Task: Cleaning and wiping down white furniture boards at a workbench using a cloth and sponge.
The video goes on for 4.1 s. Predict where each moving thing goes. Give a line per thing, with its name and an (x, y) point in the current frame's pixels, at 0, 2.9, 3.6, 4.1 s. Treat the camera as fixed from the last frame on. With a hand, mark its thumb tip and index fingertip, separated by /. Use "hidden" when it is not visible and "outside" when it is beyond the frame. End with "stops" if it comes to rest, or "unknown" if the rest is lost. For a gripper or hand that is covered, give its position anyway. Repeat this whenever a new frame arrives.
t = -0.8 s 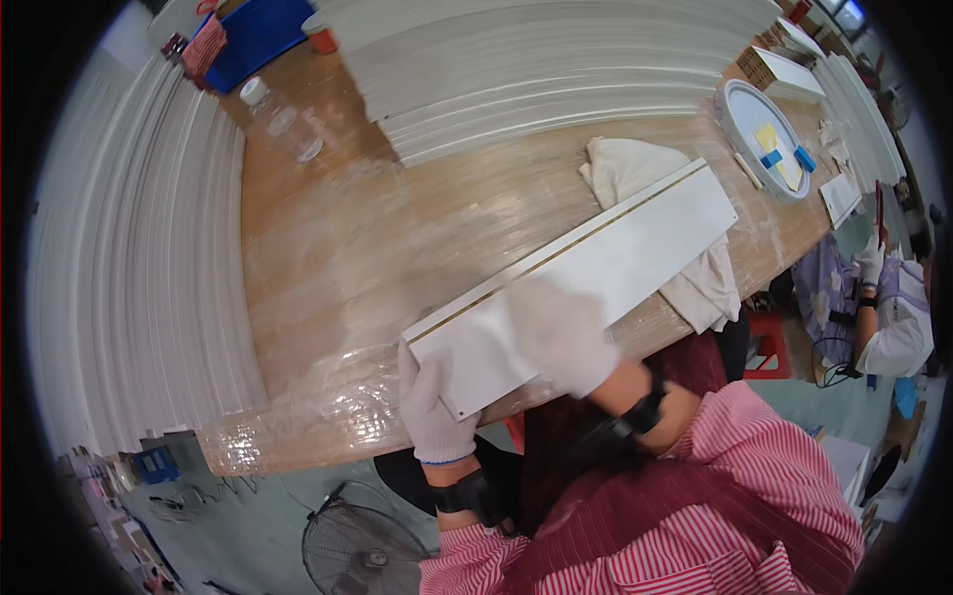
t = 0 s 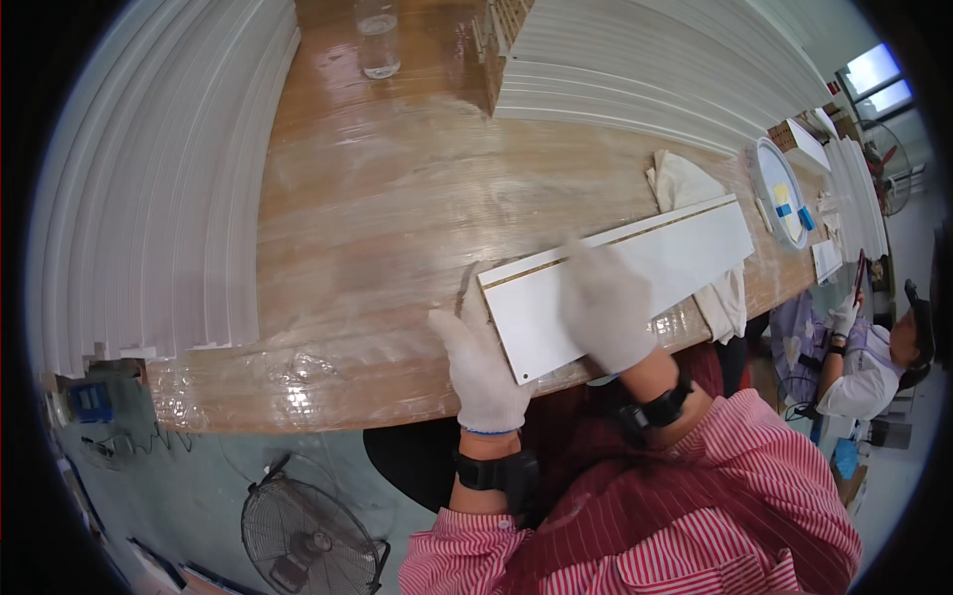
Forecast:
white grooved furniture board: (633, 277) (600, 260) (546, 270) (585, 260)
left hand: (429, 307)/(494, 260) (471, 338)/(444, 283) (383, 352)/(367, 315) (442, 333)/(422, 290)
right hand: (566, 276)/(557, 244) (535, 318)/(530, 307) (751, 253)/(753, 241) (701, 271)/(700, 252)

